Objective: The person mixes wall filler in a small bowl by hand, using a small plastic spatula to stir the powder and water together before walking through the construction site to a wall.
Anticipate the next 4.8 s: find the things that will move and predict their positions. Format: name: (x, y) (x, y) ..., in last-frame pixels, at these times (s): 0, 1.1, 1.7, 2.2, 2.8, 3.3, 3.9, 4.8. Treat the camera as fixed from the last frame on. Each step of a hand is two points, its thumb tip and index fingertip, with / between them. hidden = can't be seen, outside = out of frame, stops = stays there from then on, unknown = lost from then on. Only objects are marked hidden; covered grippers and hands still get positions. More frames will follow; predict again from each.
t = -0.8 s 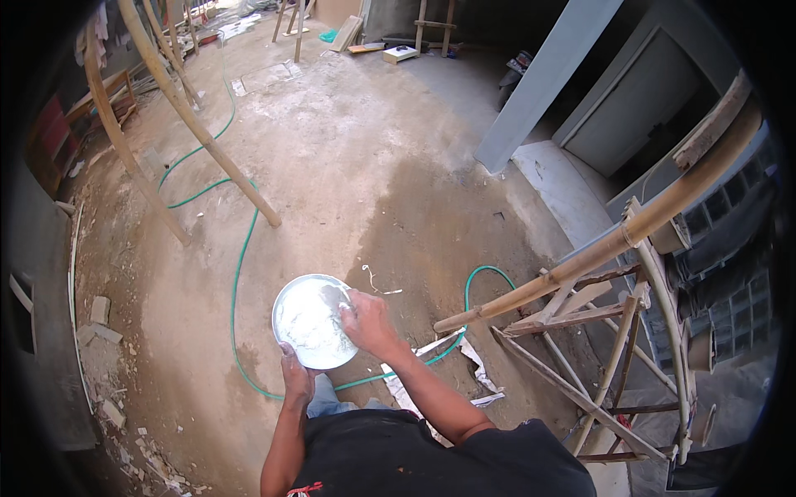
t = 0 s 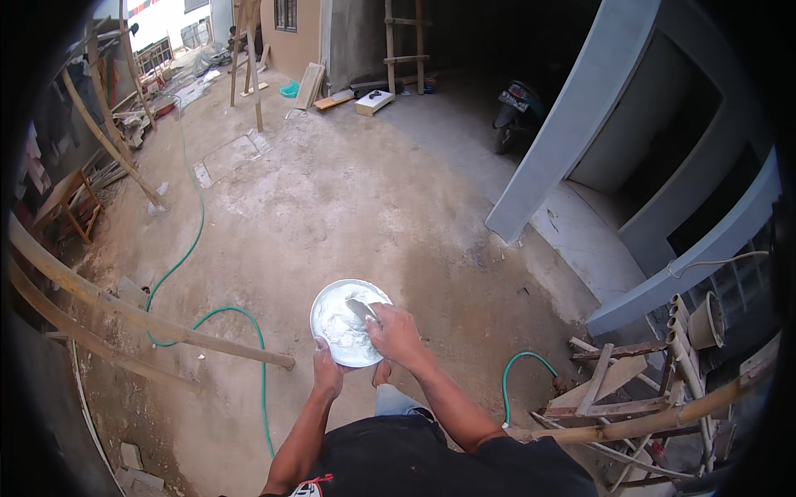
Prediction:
round bowl of white wall filler: (351, 323) (373, 105) (383, 79) (397, 66) (409, 57) (424, 43) (434, 36) (447, 36)
small white plastic spatula: (361, 311) (385, 97) (392, 72) (406, 61) (415, 55) (432, 39) (442, 35) (453, 33)
left hand: (316, 336)/(337, 328) (354, 107)/(365, 118) (369, 81)/(376, 90) (386, 66)/(391, 75) (400, 57)/(405, 64) (414, 44)/(418, 50) (425, 34)/(428, 42) (439, 36)/(442, 41)
right hand: (373, 317)/(374, 307) (389, 98)/(391, 97) (396, 73)/(397, 74) (408, 61)/(408, 62) (418, 54)/(419, 55) (433, 38)/(434, 40) (444, 34)/(444, 35) (454, 32)/(454, 33)

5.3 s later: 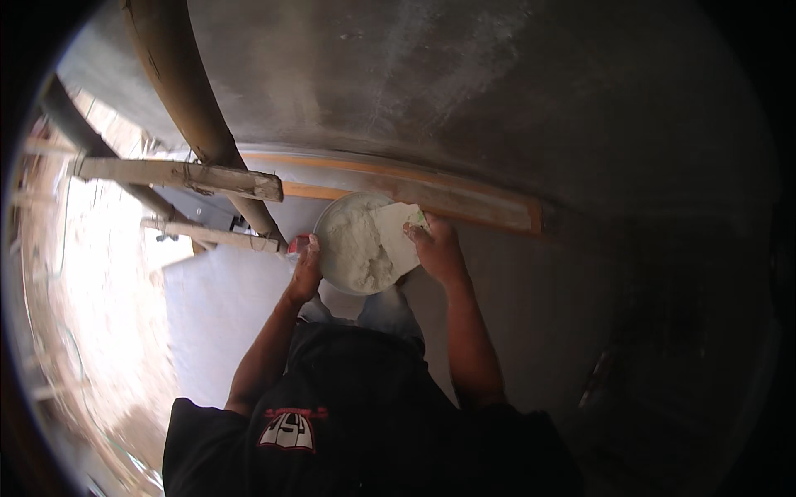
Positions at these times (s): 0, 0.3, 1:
round bowl of white wall filler: (361, 244) (373, 226) (350, 194)
small white plastic spatula: (398, 232) (421, 205) (385, 174)
left hand: (315, 246)/(313, 235) (336, 254)/(326, 240) (311, 215)/(322, 210)
right hand: (408, 228)/(409, 220) (430, 192)/(422, 189) (389, 160)/(382, 159)

